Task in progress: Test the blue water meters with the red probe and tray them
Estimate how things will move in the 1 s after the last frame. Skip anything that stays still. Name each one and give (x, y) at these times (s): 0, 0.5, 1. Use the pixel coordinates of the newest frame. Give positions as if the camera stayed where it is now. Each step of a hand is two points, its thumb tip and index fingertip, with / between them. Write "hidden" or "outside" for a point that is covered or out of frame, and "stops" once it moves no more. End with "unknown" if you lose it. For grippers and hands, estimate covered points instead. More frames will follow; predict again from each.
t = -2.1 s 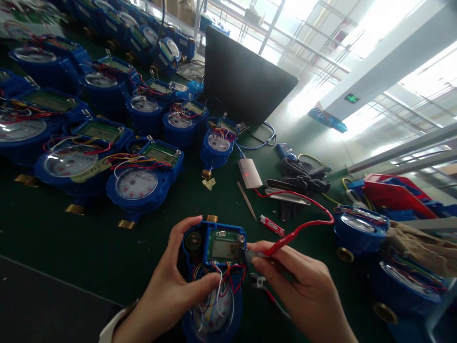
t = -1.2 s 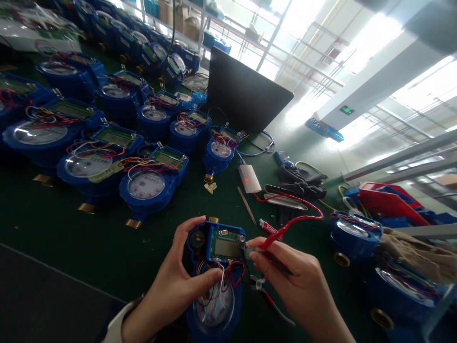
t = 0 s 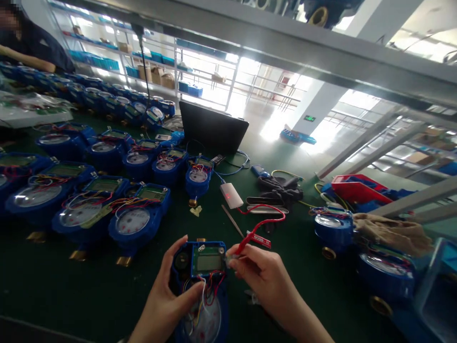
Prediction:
blue water meter: (201, 286) (203, 295) (202, 296)

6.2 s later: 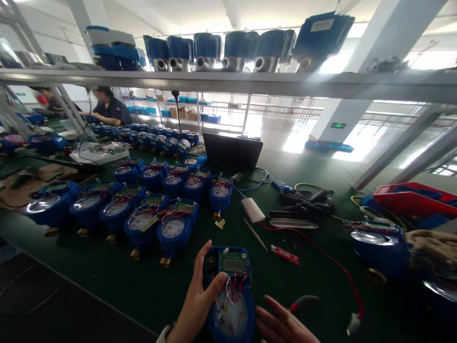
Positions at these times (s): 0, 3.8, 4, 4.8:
blue water meter: (230, 291) hidden hidden (212, 227)

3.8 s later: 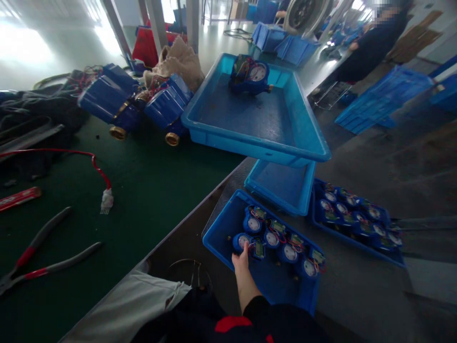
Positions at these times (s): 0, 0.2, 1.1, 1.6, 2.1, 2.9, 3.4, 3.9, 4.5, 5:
blue water meter: (248, 246) hidden hidden outside hidden hidden hidden hidden hidden hidden
red probe cable: (101, 173) (101, 173) (101, 173) (101, 173) (101, 173) (101, 173) (101, 173) (101, 173) (100, 179) outside
red-handled cutting pliers: (32, 262) (32, 262) (32, 262) (32, 262) (32, 262) outside hidden hidden outside outside

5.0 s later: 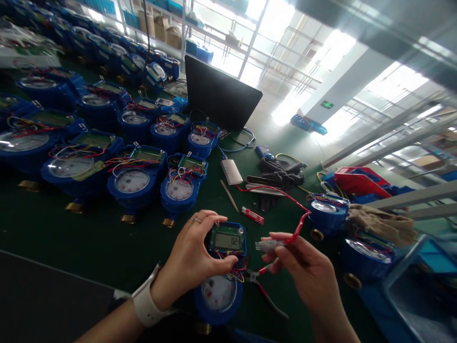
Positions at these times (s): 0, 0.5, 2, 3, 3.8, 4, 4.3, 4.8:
red probe cable: (296, 233) (279, 238) (270, 231) stops
right hand: (275, 243)/(268, 235) (259, 250)/(253, 244) (250, 246)/(245, 242) stops

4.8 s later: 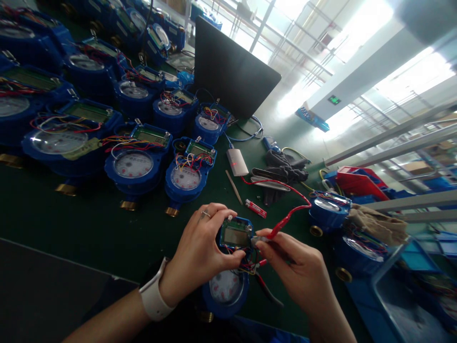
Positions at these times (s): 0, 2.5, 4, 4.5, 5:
red probe cable: (280, 226) hidden hidden hidden (318, 245)

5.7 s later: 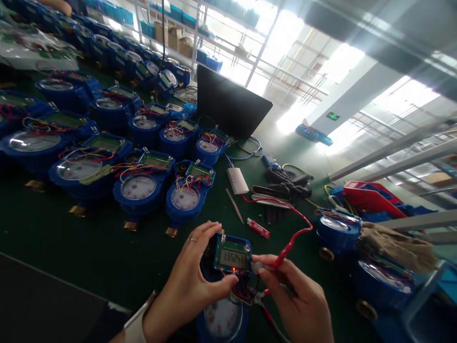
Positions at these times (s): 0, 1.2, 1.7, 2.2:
blue water meter: (226, 291) (223, 286) (226, 254) (228, 232)
red probe cable: (283, 254) (304, 255) stops
silver box with indicator lights: (237, 180) (237, 180) (241, 175) (247, 174)
left hand: (228, 270)/(223, 228) (227, 313)/(216, 257) unknown
right hand: (261, 270)/(255, 261) (283, 246)/(289, 227) (234, 197)/(235, 184) (261, 250)/(252, 227)

